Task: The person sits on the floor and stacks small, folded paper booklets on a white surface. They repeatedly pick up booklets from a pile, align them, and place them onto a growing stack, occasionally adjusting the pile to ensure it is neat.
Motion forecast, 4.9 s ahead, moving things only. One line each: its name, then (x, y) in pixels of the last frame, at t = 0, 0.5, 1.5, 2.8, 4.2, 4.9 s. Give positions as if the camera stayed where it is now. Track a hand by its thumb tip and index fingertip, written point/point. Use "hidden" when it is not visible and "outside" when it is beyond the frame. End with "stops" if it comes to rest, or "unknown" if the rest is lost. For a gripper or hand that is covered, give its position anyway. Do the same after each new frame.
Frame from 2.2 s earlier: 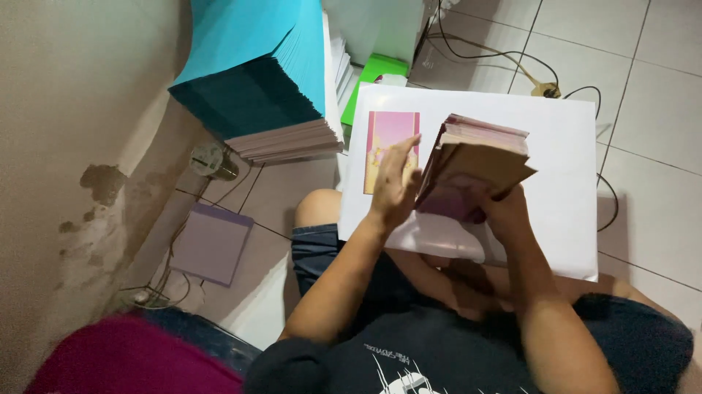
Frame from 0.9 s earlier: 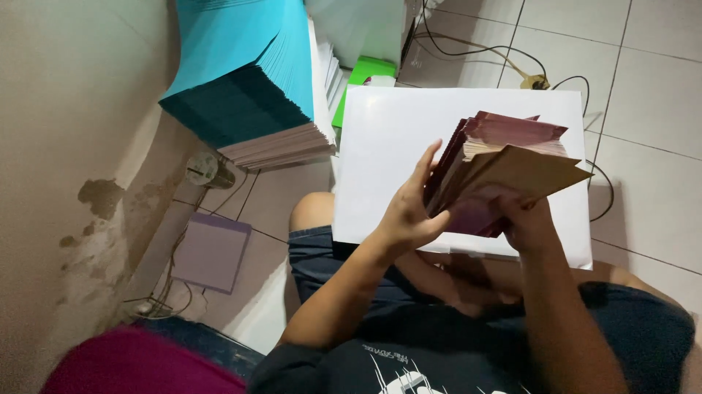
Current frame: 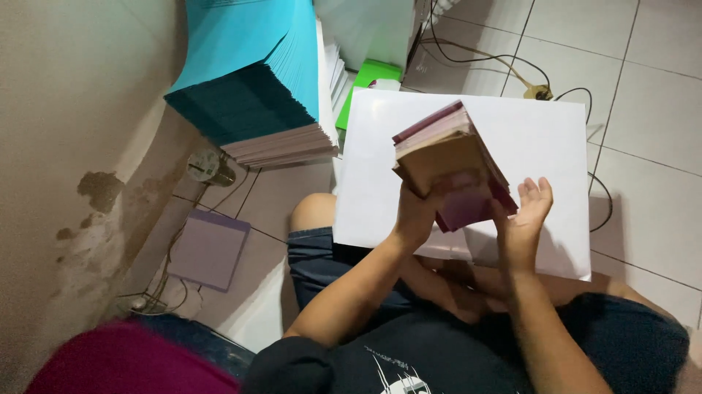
stack of pink and gold booklets: (452, 166) (474, 192) (473, 183) (494, 185) stops
left hand: (453, 183)/(455, 167) (418, 197)/(402, 137) (442, 203)/(431, 154) (481, 206)/(468, 170) (468, 214)/(467, 177) (466, 208)/(466, 179)
right hand: (491, 203)/(527, 177) (502, 211)/(514, 188) (437, 210)/(456, 157) (493, 206)/(506, 179) (497, 217)/(508, 180) (492, 211)/(495, 196)

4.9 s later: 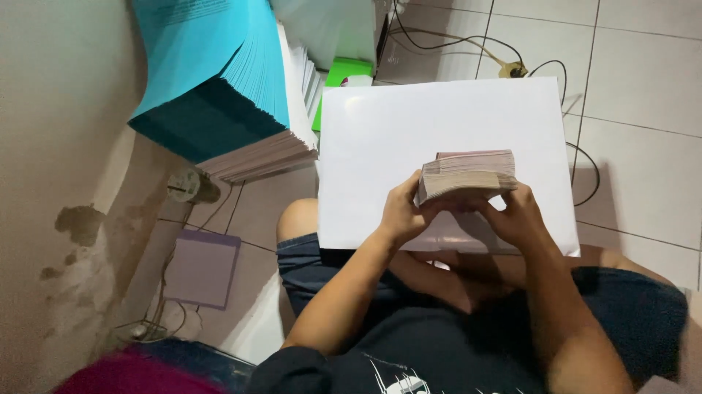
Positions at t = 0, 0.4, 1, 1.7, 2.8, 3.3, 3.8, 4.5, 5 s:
stack of pink and gold booklets: (467, 178) (463, 179) (553, 241) outside (697, 344) (696, 342) (691, 341) (695, 345) (695, 346)
left hand: (444, 201)/(440, 171) (442, 198)/(436, 172) (554, 274)/(554, 237) outside (692, 354)/(673, 342) (692, 355)/(674, 347) outside/(691, 371) outside outside/(701, 375)
right hand: (473, 200)/(474, 184) (469, 200)/(471, 184) (560, 275)/(577, 248) outside outside outside outside outside outside

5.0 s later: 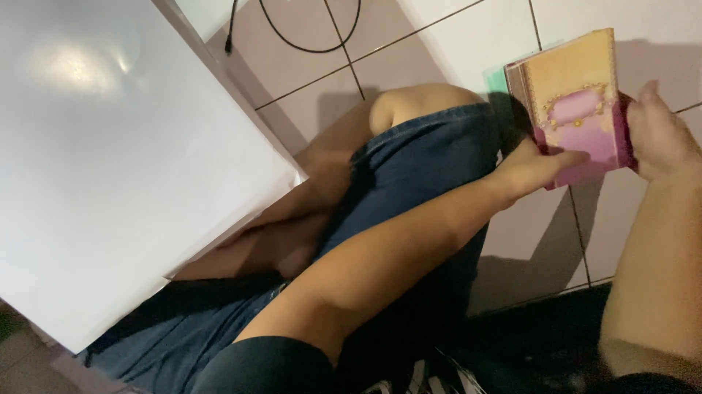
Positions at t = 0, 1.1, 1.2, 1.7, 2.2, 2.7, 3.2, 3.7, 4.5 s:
stack of pink and gold booklets: (568, 108) hidden hidden hidden hidden hidden hidden (407, 344) (407, 344)
stack of lavender sheets: (88, 359) (88, 359) (88, 359) (99, 363) (109, 344) (88, 362) outside outside (85, 226)
left hand: (585, 156)/(572, 153) outside/(53, 388) (78, 387)/(78, 383) (136, 369)/(151, 381) (131, 369)/(145, 361) outside outside outside outside
right hand: (650, 81)/(593, 91) outside/(60, 388) outside/(55, 383) (98, 358)/(78, 332) (101, 338)/(105, 309) (98, 321)/(115, 302) outside (112, 217)/(62, 161) (178, 203)/(176, 172)

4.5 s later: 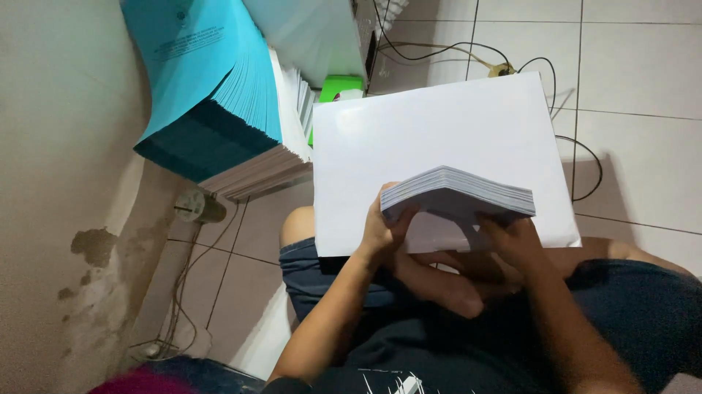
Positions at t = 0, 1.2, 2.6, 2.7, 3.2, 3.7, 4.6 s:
stack of lavender sheets: (457, 197) (487, 184) stops
lavender card with gold motif: hidden hidden (485, 183) (487, 182) (487, 183) (491, 182) (453, 188)
left hand: (416, 204)/(410, 188) (479, 211)/(482, 177) (483, 207)/(477, 172) (484, 207)/(477, 172) (483, 207)/(476, 173) (484, 207)/(477, 173) (443, 184)/(437, 152)
right hand: (481, 218)/(486, 204) (521, 188)/(545, 165) (541, 197)/(546, 167) (537, 199)/(551, 170) (547, 200)/(551, 179) (545, 197)/(554, 176) (479, 219)/(477, 187)

